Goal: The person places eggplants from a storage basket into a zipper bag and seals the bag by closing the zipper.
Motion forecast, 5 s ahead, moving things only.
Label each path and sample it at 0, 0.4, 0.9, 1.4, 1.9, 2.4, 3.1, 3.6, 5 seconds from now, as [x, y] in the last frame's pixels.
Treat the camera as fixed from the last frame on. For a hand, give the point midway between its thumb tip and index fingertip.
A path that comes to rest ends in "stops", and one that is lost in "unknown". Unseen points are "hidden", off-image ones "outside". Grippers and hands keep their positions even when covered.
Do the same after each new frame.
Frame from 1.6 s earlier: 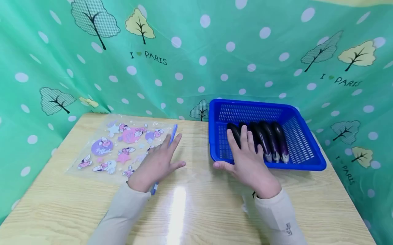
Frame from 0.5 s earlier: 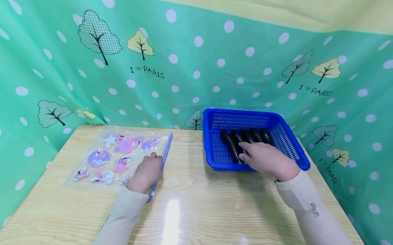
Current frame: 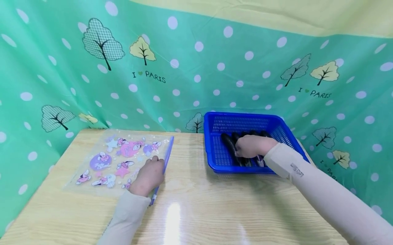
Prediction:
dark purple eggplant: [231, 148] [231, 148] [227, 147] [226, 138] [223, 130] [222, 131] [223, 132] [219, 134] [160, 158]
left hand: [158, 171] [158, 171] [158, 171] [158, 171] [158, 172] [158, 172] [149, 172] [148, 170] [152, 170]
right hand: [238, 156] [236, 161] [234, 159] [239, 147] [231, 131] [226, 127] [225, 128] [221, 133] [168, 160]

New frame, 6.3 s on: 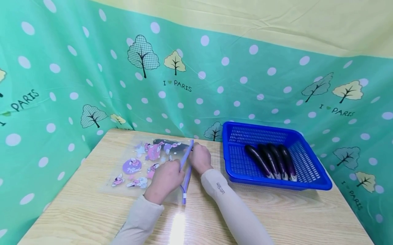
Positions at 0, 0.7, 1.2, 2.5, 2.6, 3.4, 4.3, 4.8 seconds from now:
clear zipper bag with cartoon print: [149, 167] [147, 166] [147, 158] [147, 158] [147, 159] stops
dark purple eggplant: [259, 160] [259, 160] [259, 160] [250, 156] [247, 155] [240, 140] [223, 153] [184, 164]
left hand: [177, 173] [180, 174] [175, 161] [172, 161] [171, 160] [172, 161] [173, 162] [173, 164]
right hand: [186, 151] [190, 155] [189, 156] [258, 164] [254, 159] [245, 144] [227, 156] [187, 168]

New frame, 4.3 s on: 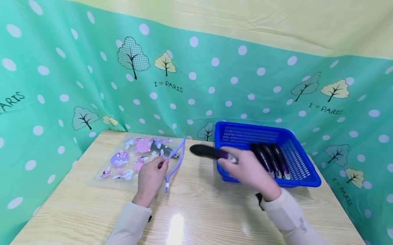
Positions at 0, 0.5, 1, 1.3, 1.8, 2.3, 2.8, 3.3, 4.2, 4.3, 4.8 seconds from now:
dark purple eggplant: [212, 152] [175, 164] [166, 155] [162, 152] [160, 152] [158, 150] stops
dark purple eggplant: [261, 157] [261, 157] [261, 157] [261, 157] [261, 157] [261, 157] [261, 157] [261, 157] [253, 156] [249, 155] [237, 144]
right hand: [217, 155] [179, 168] [173, 161] [177, 161] [175, 160] [176, 156] [179, 159] [197, 143] [258, 168] [256, 167] [244, 147]

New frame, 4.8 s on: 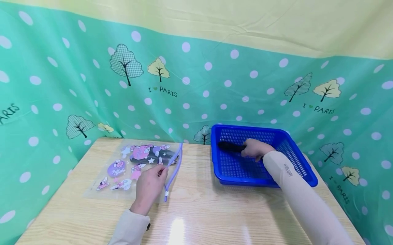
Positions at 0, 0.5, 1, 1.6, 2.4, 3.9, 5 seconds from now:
dark purple eggplant: [232, 147] [228, 144] [229, 143] [228, 137] [175, 170] [150, 164] [150, 165]
left hand: [164, 170] [164, 170] [163, 170] [163, 170] [163, 171] [165, 172] [163, 187]
right hand: [241, 149] [234, 146] [234, 143] [233, 139] [179, 170] [169, 170] [240, 157]

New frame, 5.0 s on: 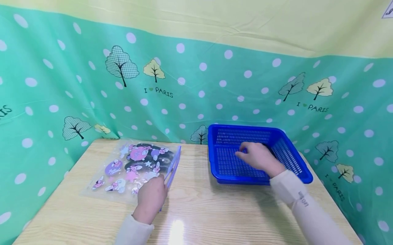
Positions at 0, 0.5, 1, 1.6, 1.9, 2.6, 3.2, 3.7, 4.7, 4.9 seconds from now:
dark purple eggplant: hidden [261, 156] [247, 151] [231, 146] [226, 143] [224, 143] [229, 140] [219, 155] [173, 169] [169, 164]
left hand: [159, 188] [158, 185] [158, 184] [157, 183] [157, 183] [158, 182] [158, 182] [158, 182] [156, 179] [156, 178]
right hand: [236, 157] [269, 171] unknown

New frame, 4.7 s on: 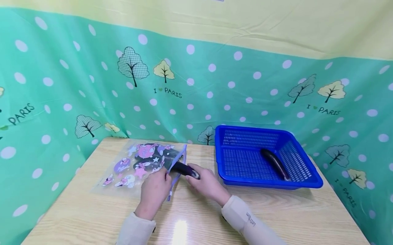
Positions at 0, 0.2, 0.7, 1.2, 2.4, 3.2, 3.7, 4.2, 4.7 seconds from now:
dark purple eggplant: [182, 168] [178, 163] [166, 169] [155, 172] [151, 172] stops
dark purple eggplant: [276, 164] [276, 164] [276, 164] [276, 164] [276, 164] [276, 162] [259, 151] [234, 145] [230, 142]
right hand: [184, 171] [179, 166] [174, 168] [168, 169] [178, 167] [281, 168] [266, 161] [242, 143] [234, 143]

